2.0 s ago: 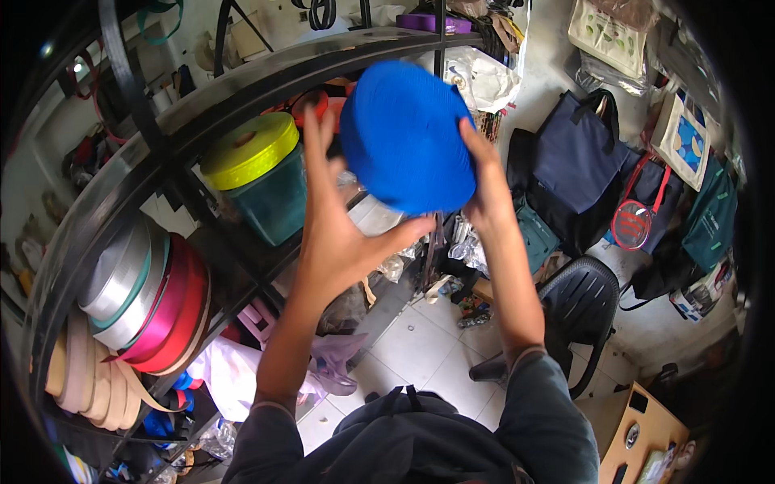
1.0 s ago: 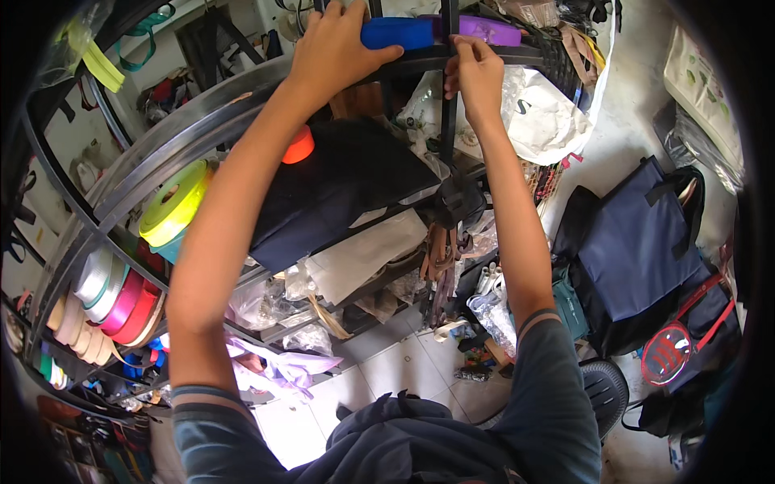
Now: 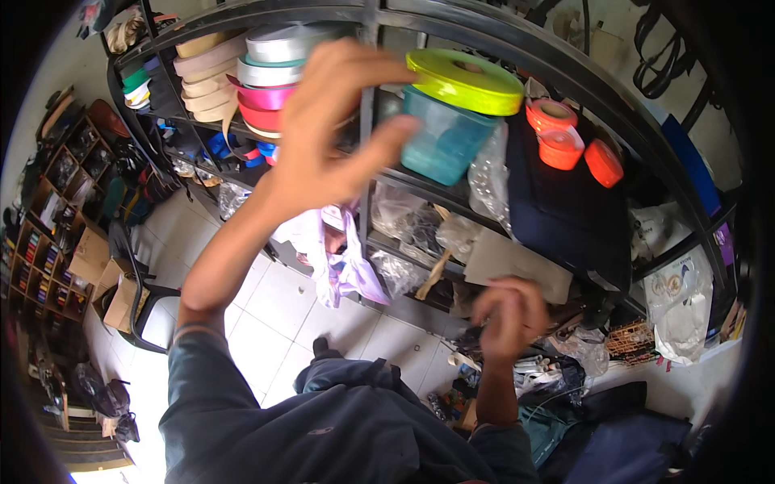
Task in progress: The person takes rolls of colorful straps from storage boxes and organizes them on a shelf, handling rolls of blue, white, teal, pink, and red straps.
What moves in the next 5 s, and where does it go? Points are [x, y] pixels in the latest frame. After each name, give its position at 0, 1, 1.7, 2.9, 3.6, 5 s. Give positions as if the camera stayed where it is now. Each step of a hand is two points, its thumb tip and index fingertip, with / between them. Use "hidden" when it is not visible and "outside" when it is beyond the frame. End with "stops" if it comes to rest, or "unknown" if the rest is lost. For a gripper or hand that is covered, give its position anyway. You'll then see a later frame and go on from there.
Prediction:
silver-white strap roll: [279, 46] [306, 44] [302, 45] [301, 62] [277, 141] [599, 62]
left hand: [396, 120]/[407, 75] [262, 46]/[260, 39] [274, 51]/[269, 39] [257, 67]/[262, 41] [192, 119]/[233, 73] [567, 2]/[565, 12]
right hand: [512, 293]/[494, 280] [362, 29]/[382, 36] [346, 26]/[371, 31] [360, 50]/[379, 52] [350, 182]/[392, 153] [669, 330]/[668, 300]

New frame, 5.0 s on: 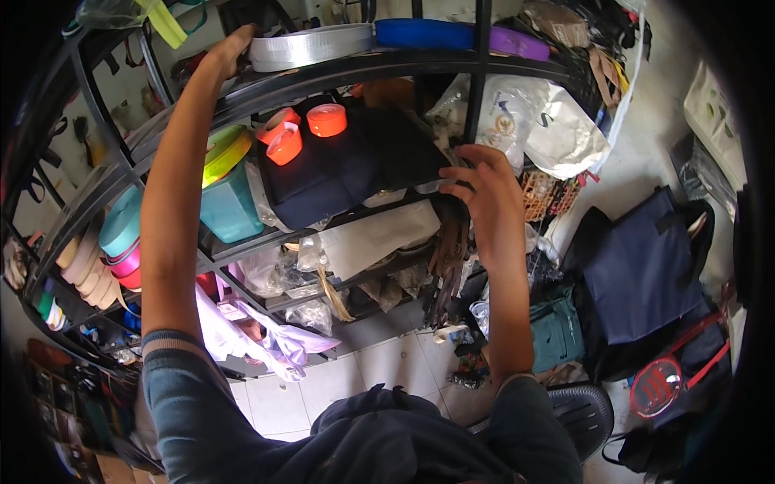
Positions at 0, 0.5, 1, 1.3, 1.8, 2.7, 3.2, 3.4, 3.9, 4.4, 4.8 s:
silver-white strap roll: [311, 47] [338, 44] stops
teal strap roll: [122, 221] [122, 221] [122, 221] [122, 221] [133, 215] [143, 211] [147, 207] [146, 208] [147, 211] [140, 213] [140, 214]
left hand: [258, 30]/[265, 36] [272, 29]/[259, 11] [142, 230]/[138, 204] [127, 254]/[118, 239] [115, 234]/[113, 223] [118, 219]/[122, 205] [127, 208]/[136, 209] [127, 210]/[133, 209] [118, 211]/[125, 202] [112, 211]/[121, 200] [110, 206]/[118, 201]
right hand: [484, 165]/[465, 148] [396, 199]/[376, 190] [204, 247]/[195, 249] [165, 243]/[163, 234] [152, 191]/[167, 180] [160, 185]/[177, 181] [154, 191]/[176, 182] [154, 193]/[174, 183] [162, 189]/[179, 180] [154, 209]/[171, 189] [155, 211]/[172, 186]

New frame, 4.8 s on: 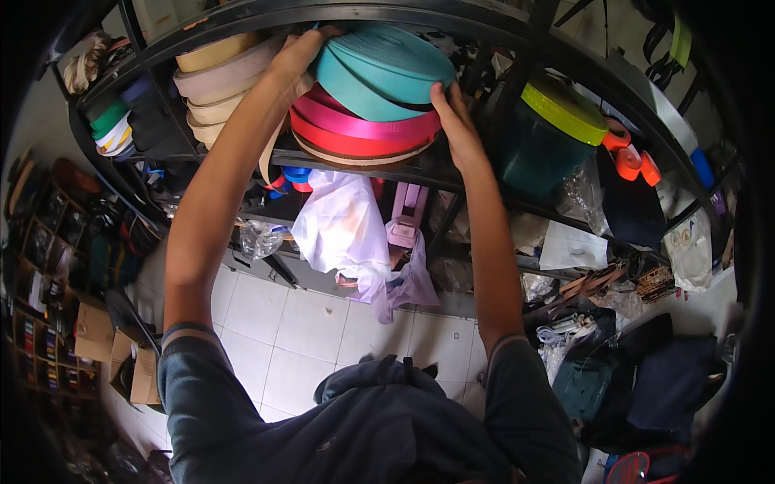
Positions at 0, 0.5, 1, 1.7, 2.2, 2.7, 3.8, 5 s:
teal strap roll: [385, 68] [337, 94] [375, 174] [636, 130] [619, 81] [624, 80] [624, 73] [609, 56]
pink satin strap roll: [363, 126] [363, 126] [363, 126] [363, 126] [363, 126] [363, 126] [363, 126] [374, 86]
left hand: [332, 29]/[339, 32] [253, 80]/[270, 75] [253, 199]/[267, 176] [610, 78]/[579, 64] [636, 59]/[602, 53] [607, 91]/[606, 26] [603, 76]/[637, 54] [333, 80]/[305, 65]
right hand: [433, 83]/[441, 69] [422, 139]/[446, 114] [459, 268]/[485, 257] [682, 185]/[682, 159] [662, 119]/[655, 113] [647, 129]/[661, 114] [641, 117]/[653, 98] [438, 150]/[444, 135]

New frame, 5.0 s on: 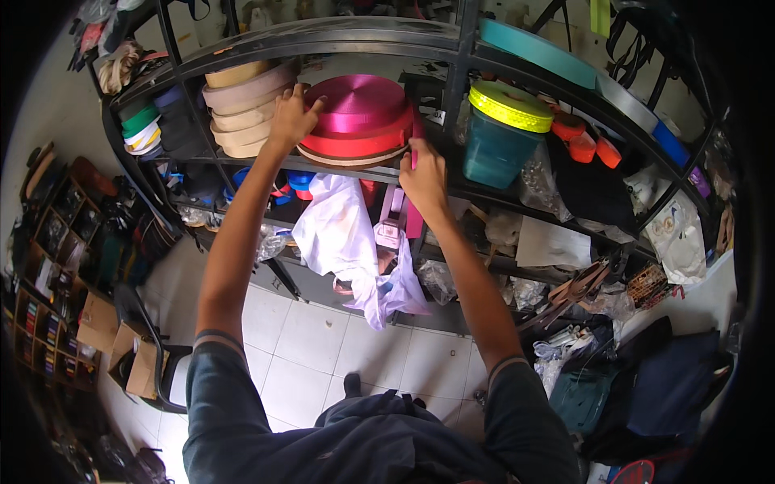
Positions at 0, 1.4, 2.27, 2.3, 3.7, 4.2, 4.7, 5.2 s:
pink satin strap roll: [356, 104] [361, 107] [357, 124] [356, 124] [377, 24] [410, 20] [384, 22] [384, 22]
large red strap roll: [355, 144] [355, 144] [355, 144] [355, 144] [355, 144] [355, 144] [355, 120] [361, 122]
left hand: [325, 100]/[305, 88] [348, 73]/[339, 79] [304, 116]/[314, 134] [301, 119]/[316, 135] [332, 36]/[304, 33] [378, 21]/[379, 2] [312, 108]/[302, 100] [309, 114]/[306, 117]
right hand: [407, 153]/[413, 141] [352, 134]/[376, 133] [402, 136]/[425, 134] [403, 137]/[424, 135] [429, 14]/[455, 28] [469, 34]/[449, 30] [405, 99]/[405, 112] [397, 125]/[409, 135]

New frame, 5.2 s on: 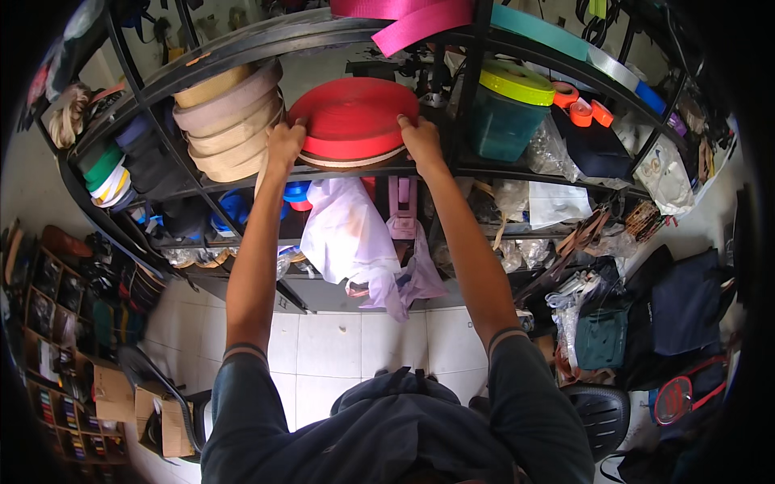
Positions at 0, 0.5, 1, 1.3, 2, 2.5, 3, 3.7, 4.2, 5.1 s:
large red strap roll: [354, 117] [357, 142] [270, 130] [257, 89] [243, 45] [260, 23] [235, 30] [235, 30] [235, 30] hidden
left hand: [296, 119]/[290, 123] [289, 158]/[279, 153] [165, 214]/[154, 192] [155, 154]/[150, 146] [216, 65]/[143, 67] [250, 30]/[191, 31] [384, 16]/outside [378, 197]/[351, 150] [307, 456]/[320, 454] outside
right hand: [398, 114]/[408, 123] [429, 155]/[424, 143] [396, 120]/[385, 96] [386, 66]/[369, 48] [334, 6]/[321, 5] [465, 52]/[461, 39] [475, 81]/[475, 70] [440, 228]/[430, 218] [344, 368]/[354, 376] outside

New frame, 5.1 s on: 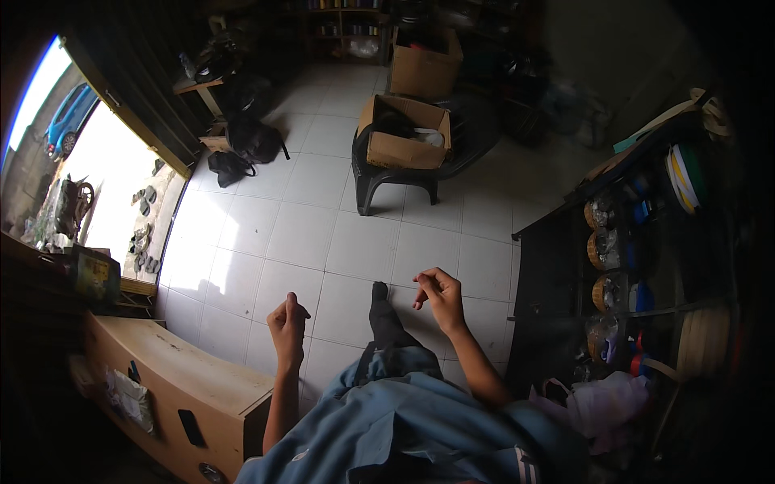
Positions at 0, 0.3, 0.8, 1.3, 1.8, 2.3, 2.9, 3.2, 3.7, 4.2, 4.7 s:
small red strap roll: hidden [421, 47] [421, 47] [421, 47] [421, 47] [421, 47] [427, 65] stops
left hand: [298, 304]/[297, 298] [266, 230]/[274, 236] [249, 128]/[253, 131] [269, 67]/[270, 78] [303, 38]/[304, 37] [350, 19]/[352, 20] [397, 29]/[400, 33] [410, 41]/[411, 46] [414, 64]/[411, 72] stops
right hand: [419, 276]/[415, 278] [371, 178]/[368, 183] [322, 114]/[320, 119] [326, 82]/[324, 87] [358, 45]/[356, 48] [380, 42]/[380, 45] [423, 70]/[418, 74] [419, 69]/[413, 73] [408, 69]/[402, 73] [418, 67]/[415, 72] [422, 76]/[423, 88]

